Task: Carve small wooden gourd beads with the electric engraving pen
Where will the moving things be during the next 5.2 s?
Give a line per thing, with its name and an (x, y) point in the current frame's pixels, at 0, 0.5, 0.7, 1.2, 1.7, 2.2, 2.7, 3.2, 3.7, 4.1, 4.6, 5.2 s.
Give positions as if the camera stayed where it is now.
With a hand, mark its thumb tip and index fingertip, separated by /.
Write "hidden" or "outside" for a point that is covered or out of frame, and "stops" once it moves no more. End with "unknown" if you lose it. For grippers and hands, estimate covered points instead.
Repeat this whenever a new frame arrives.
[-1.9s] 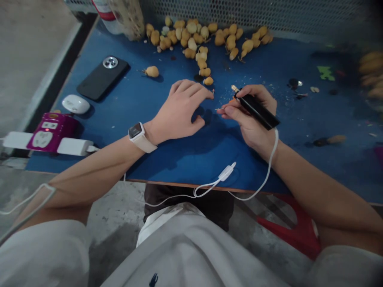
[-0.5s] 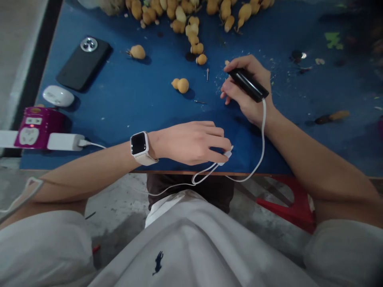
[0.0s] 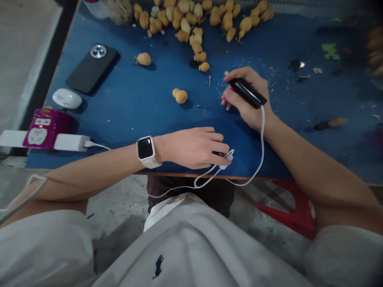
black electric engraving pen with white cord: (246, 92) (257, 87) (254, 91) (245, 97) (239, 95) (229, 105) (232, 108) (230, 109) (231, 108) (234, 107) (228, 110) (227, 110)
left hand: (217, 158)/(226, 168) (215, 129)/(229, 129) (205, 100)/(209, 89) (210, 101)/(207, 106) (205, 92)/(206, 93) (213, 96)/(209, 106) (216, 105)/(213, 106) (213, 103)/(212, 110) (221, 113)/(207, 116) (211, 112)/(230, 111) (212, 107)/(205, 109) (211, 109)/(211, 105)
right hand: (221, 90)/(223, 84) (257, 63)/(226, 73) (236, 83)/(224, 87) (230, 92)/(225, 96) (223, 112)/(221, 90) (212, 114)/(208, 102) (217, 108)/(215, 109) (212, 109)/(215, 110) (217, 108)/(217, 111) (218, 109)/(220, 112) (213, 113)/(216, 113) (213, 113)/(215, 113)

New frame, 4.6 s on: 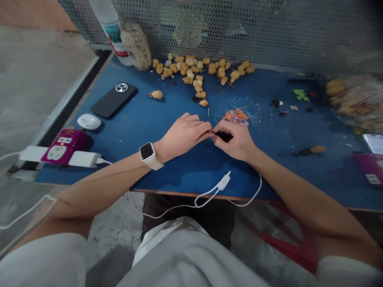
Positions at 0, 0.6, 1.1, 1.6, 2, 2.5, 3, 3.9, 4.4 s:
black electric engraving pen with white cord: (224, 136) (224, 136) (225, 136) (232, 130) (230, 130) (229, 131) (217, 136) (225, 132) (226, 133)
left hand: (211, 133)/(205, 134) (211, 135)/(210, 131) (210, 133)/(210, 133) (203, 135)/(203, 136) (201, 130)/(203, 130) (198, 128)/(201, 129) (197, 128)/(200, 127) (199, 131)/(204, 129) (202, 130)/(205, 131)
right hand: (212, 137)/(215, 138) (212, 137)/(214, 138) (212, 137)/(214, 137) (220, 129)/(221, 129) (217, 129)/(220, 130) (219, 130)/(219, 131) (203, 142)/(201, 138) (212, 132)/(211, 132) (211, 133)/(209, 132)

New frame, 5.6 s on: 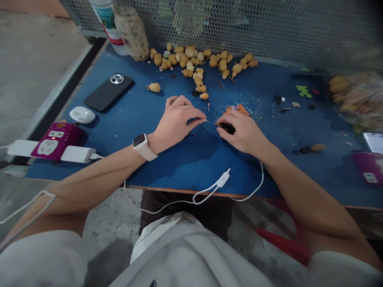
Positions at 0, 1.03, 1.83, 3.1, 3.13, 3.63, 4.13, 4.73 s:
left hand: (200, 120)/(203, 120) (205, 123)/(207, 122) (204, 125)/(207, 124) (206, 127)/(211, 128) (206, 127)/(212, 127) (206, 127)/(206, 127) (207, 128)/(207, 129) (210, 133)/(207, 134)
right hand: (218, 128)/(216, 127) (215, 126)/(209, 125) (213, 129)/(208, 127) (209, 136)/(210, 127) (209, 136)/(211, 127) (208, 137)/(213, 130) (211, 135)/(211, 130) (210, 138)/(217, 136)

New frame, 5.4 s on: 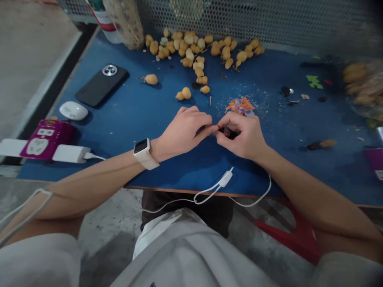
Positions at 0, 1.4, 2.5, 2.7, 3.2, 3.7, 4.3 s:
black electric engraving pen with white cord: (229, 132) (237, 115) (257, 114) (251, 118) (246, 119) stops
small tan gourd bead: (184, 94) (184, 94) (204, 114) stops
thin metal engraving bit: hidden (234, 76) (216, 109) (211, 118) stops
left hand: (215, 127)/(203, 134) (219, 181)/(218, 185) (201, 121)/(207, 108) (200, 123)/(205, 112) stops
right hand: (214, 134)/(220, 135) (226, 103)/(228, 101) (242, 104)/(225, 108) (233, 110)/(221, 116) (230, 108)/(218, 115) (227, 109)/(218, 115) (223, 111)/(219, 116)

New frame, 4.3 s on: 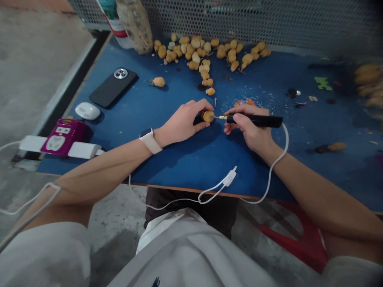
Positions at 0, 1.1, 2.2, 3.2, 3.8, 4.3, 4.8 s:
black electric engraving pen with white cord: (253, 120) (253, 120) (252, 121) (259, 116) stops
left hand: (205, 123)/(210, 114) (205, 123)/(210, 115) (206, 124)/(212, 116) (216, 112)/(213, 111) (213, 100)/(209, 117) (219, 117)/(217, 107) (219, 110)/(216, 114)
right hand: (228, 111)/(224, 117) (228, 111)/(225, 117) (229, 112)/(225, 117) (243, 105)/(234, 112) (243, 102)/(234, 110) (245, 100)/(233, 111) (245, 104)/(235, 112)

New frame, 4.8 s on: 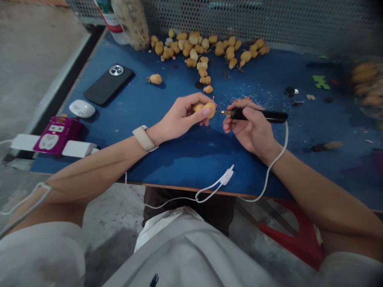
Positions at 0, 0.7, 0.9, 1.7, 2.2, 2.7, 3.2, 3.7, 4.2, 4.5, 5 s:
black electric engraving pen with white cord: (257, 115) (256, 119) (258, 116) (257, 116) (258, 115) (258, 114) (257, 114) (257, 113) (249, 121) (226, 127) (230, 126)
small tan gourd bead: (206, 109) (206, 113) (207, 108) (209, 108) (206, 103) (208, 102) (209, 102) (207, 102) (204, 99) (197, 91) (212, 104)
thin metal engraving bit: (218, 112) (215, 115) (218, 111) (218, 110) (217, 108) (220, 106) (219, 105) (218, 106) (212, 104) (204, 102) (219, 113)
left hand: (216, 108)/(213, 112) (216, 104)/(207, 120) (217, 116)/(213, 106) (212, 100)/(211, 114) (211, 104)/(205, 103) (211, 105)/(206, 98) (208, 95)/(203, 101) (208, 96)/(203, 102) (201, 86)/(199, 98) (201, 79)/(195, 91) (220, 83)/(203, 107)
right hand: (242, 102)/(232, 110) (233, 116)/(228, 113) (237, 108)/(231, 109) (240, 107)/(230, 109) (240, 108)/(230, 107) (243, 103)/(229, 105) (241, 103)/(229, 105) (242, 101)/(229, 106) (224, 125)/(234, 110) (236, 112)/(216, 113) (208, 130)/(223, 121)

